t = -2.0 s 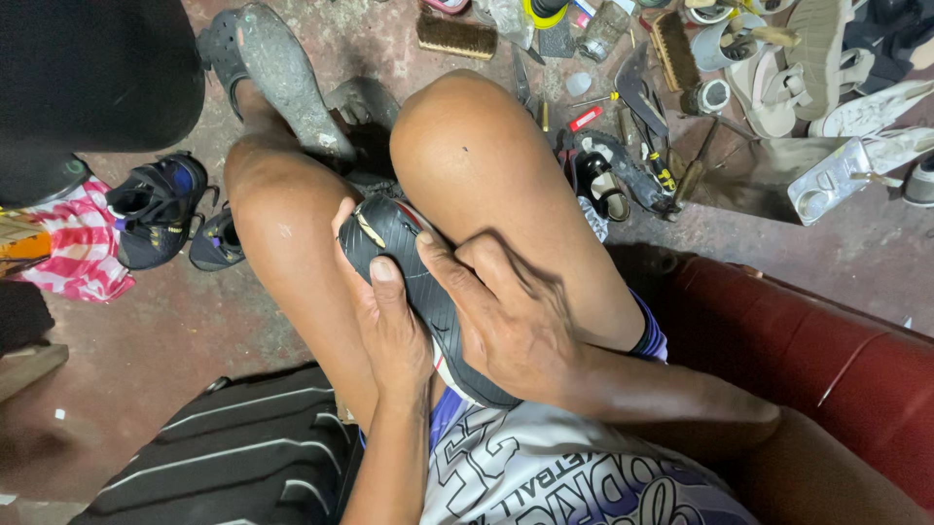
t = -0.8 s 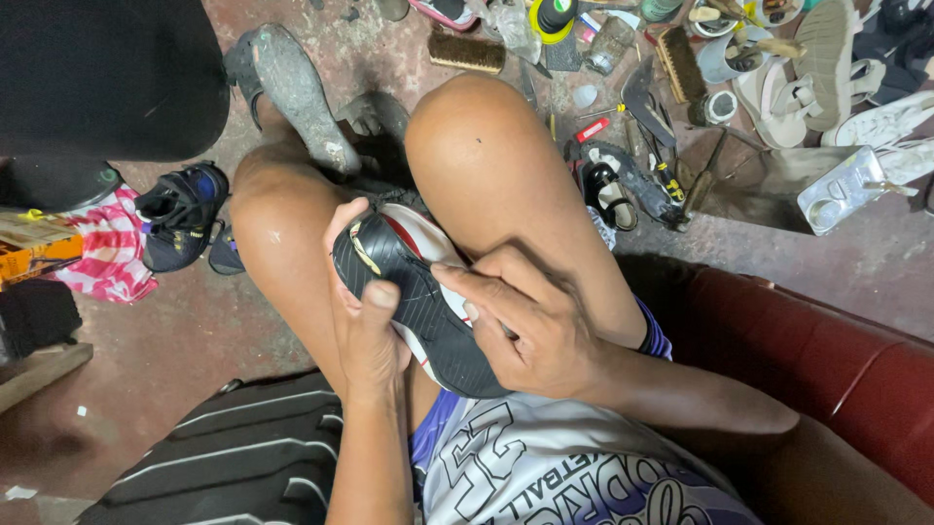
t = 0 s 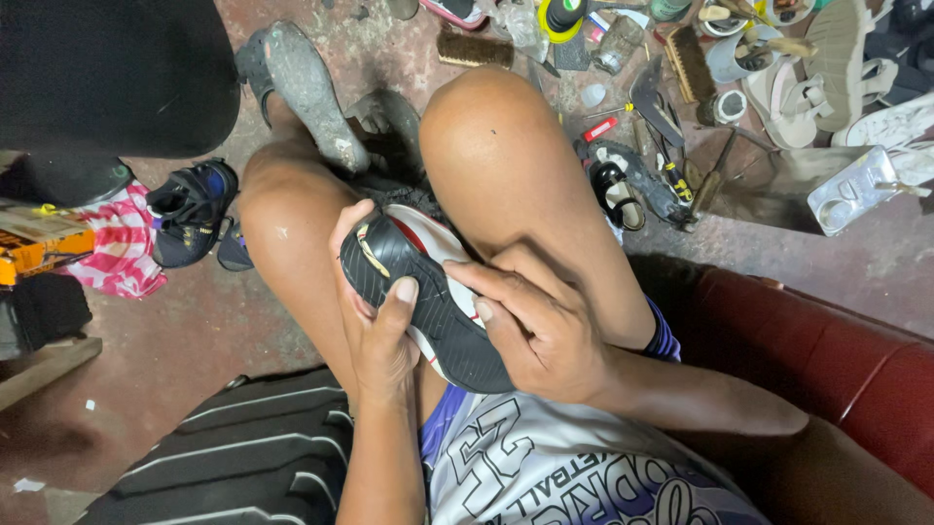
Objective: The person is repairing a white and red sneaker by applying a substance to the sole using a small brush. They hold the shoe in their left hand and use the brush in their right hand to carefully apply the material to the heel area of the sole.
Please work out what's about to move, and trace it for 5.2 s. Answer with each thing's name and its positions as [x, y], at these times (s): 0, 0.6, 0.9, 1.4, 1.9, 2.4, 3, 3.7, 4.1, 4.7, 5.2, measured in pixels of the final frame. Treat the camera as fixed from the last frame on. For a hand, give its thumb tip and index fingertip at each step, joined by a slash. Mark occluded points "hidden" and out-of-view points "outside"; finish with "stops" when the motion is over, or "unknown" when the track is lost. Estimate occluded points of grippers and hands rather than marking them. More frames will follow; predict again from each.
white and red sneaker with black sole: [426, 298] [422, 295] [425, 296] [424, 298] [424, 297] [404, 282] [381, 292] [375, 290] [388, 292] [370, 305] [373, 300]
thin wooden-handled brush tool: [476, 293] [468, 295] [467, 294] [463, 293] [461, 289] [455, 302] [432, 319] [417, 313] [399, 304] [420, 311] [419, 304]
left hand: [410, 283]/[362, 204] [416, 277]/[359, 206] [413, 277]/[360, 205] [423, 275]/[362, 218] [431, 269]/[367, 220] [386, 299]/[338, 226] [364, 315]/[317, 232] [362, 313]/[321, 242] [389, 319]/[340, 242] [283, 305]/[303, 227] [293, 292]/[310, 220]
right hand: [493, 298]/[458, 263] [483, 302]/[449, 268] [479, 301]/[447, 267] [475, 306]/[442, 270] [474, 302]/[444, 265] [477, 313]/[438, 283] [446, 332]/[406, 301] [439, 334]/[389, 297] [424, 325]/[376, 285] [438, 316]/[396, 290] [438, 316]/[394, 285]

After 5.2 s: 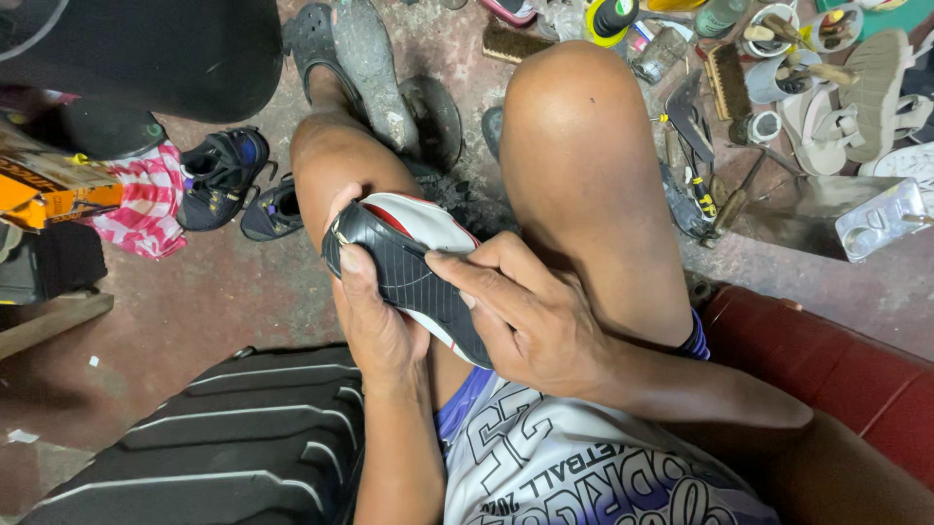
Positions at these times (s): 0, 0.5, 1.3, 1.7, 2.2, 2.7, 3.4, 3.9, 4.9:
white and red sneaker with black sole: [412, 273] [418, 266] [425, 262] [423, 259] stops
thin wooden-handled brush tool: [461, 279] [456, 276] [498, 285] [481, 285] [473, 288] [474, 288] [469, 289] [466, 288] [484, 321]
left hand: [341, 254]/[353, 190] [378, 258]/[362, 196] [372, 275]/[361, 195] [370, 277]/[361, 195] [383, 291]/[360, 193] [401, 284]/[363, 196] [406, 291]/[363, 203] [404, 292]/[365, 199] [432, 306]/[368, 208]
right hand: [477, 293]/[440, 257] [472, 295]/[432, 254] [489, 280]/[461, 242] [488, 292]/[456, 260] [489, 295]/[452, 268] [486, 302]/[450, 265] [487, 309]/[444, 271] [484, 309]/[444, 268] [493, 321]/[459, 297]

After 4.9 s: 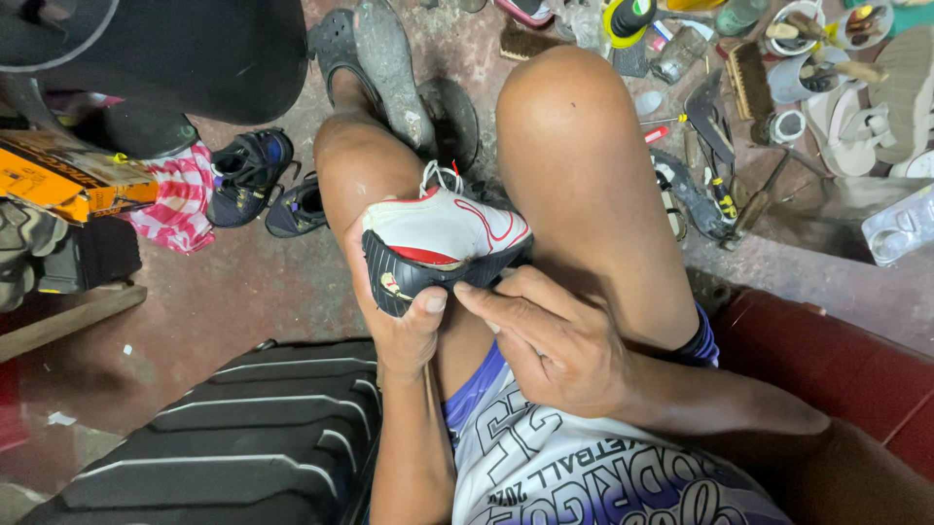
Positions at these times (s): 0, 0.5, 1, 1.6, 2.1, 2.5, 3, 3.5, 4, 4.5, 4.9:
thin wooden-handled brush tool: [490, 311] [481, 307] [471, 300] [471, 309] [470, 302] [469, 304] [470, 303] [471, 306] [482, 310] [492, 310] [531, 305]
left hand: [441, 294]/[384, 202] [434, 296]/[385, 202] [429, 289]/[385, 202] [409, 302]/[378, 201] [399, 307]/[380, 200] [396, 309]/[377, 202] [399, 308]/[380, 200] [404, 308]/[375, 201] [425, 308]/[385, 207] [435, 303]/[394, 205] [422, 307]/[393, 204]
right hand: [500, 311]/[467, 286] [492, 313]/[456, 286] [489, 310]/[445, 280] [487, 308]/[441, 285] [503, 320]/[443, 289] [492, 314]/[441, 288] [487, 311]/[444, 284] [488, 316]/[444, 287] [503, 320]/[461, 290] [511, 319]/[471, 288] [516, 322]/[489, 285]

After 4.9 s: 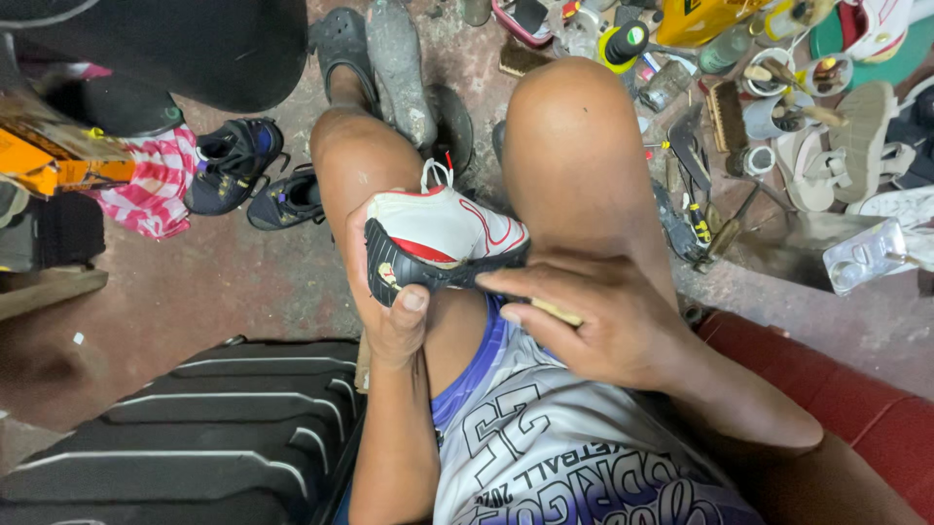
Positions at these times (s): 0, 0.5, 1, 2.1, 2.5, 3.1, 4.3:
white and red sneaker with black sole: [439, 241] [442, 279] [469, 296] [470, 277] [471, 275] [451, 245] [443, 243]
thin wooden-handled brush tool: [525, 299] [476, 273] [491, 269] [494, 218] [592, 144] [503, 297] hidden
left hand: [420, 294]/[393, 195] [401, 319]/[430, 206] [406, 317]/[455, 217] [486, 283]/[458, 194] [474, 314]/[456, 205] [455, 296]/[409, 187] [426, 288]/[382, 190]
right hand: [509, 315]/[485, 277] [455, 305]/[448, 259] [467, 269]/[463, 247] [481, 207]/[476, 175] [544, 141]/[538, 124] [504, 306]/[490, 279] [504, 310]/[457, 273]

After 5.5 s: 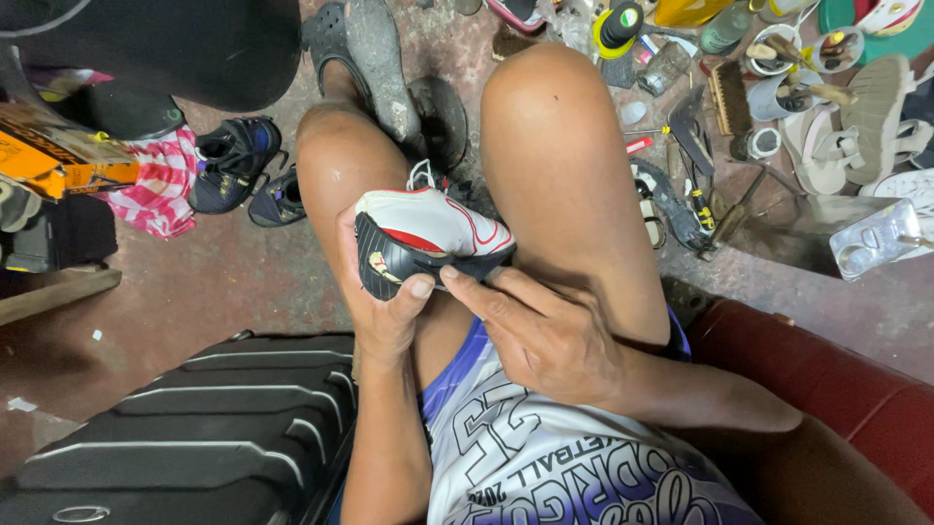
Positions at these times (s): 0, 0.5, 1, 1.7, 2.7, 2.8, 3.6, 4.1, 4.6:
thin wooden-handled brush tool: [479, 293] hidden hidden hidden [484, 283] [482, 303] [487, 313] [485, 308] [496, 310]
left hand: [427, 282]/[383, 197] [423, 283]/[387, 200] [424, 283]/[388, 198] [437, 278]/[400, 200] [428, 297]/[397, 207] [428, 294]/[394, 205] [437, 297]/[382, 199] [444, 295]/[386, 199] [473, 297]/[412, 211]
right hand: [494, 307]/[450, 272] [493, 304]/[442, 278] [487, 310]/[442, 276] [483, 305]/[439, 267] [499, 285]/[466, 253] [494, 303]/[457, 274] [507, 319]/[458, 290] [507, 318]/[459, 282] [511, 326]/[470, 288]

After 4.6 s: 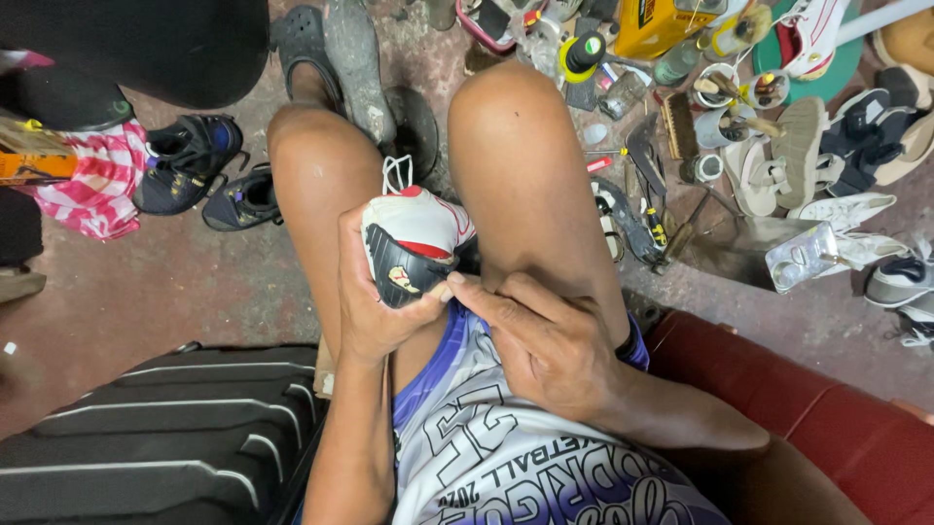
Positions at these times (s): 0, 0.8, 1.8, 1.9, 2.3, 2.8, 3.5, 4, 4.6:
thin wooden-handled brush tool: [483, 299] [480, 294] [513, 298] [499, 309] [490, 312] [492, 308] [474, 303] stops
right hand: [495, 316]/[460, 275] [501, 307]/[444, 271] [522, 295]/[480, 260] [513, 310]/[474, 277] [503, 322]/[466, 286] [506, 325]/[470, 285] [486, 311]/[446, 277] [501, 324]/[444, 282] [504, 327]/[457, 281]

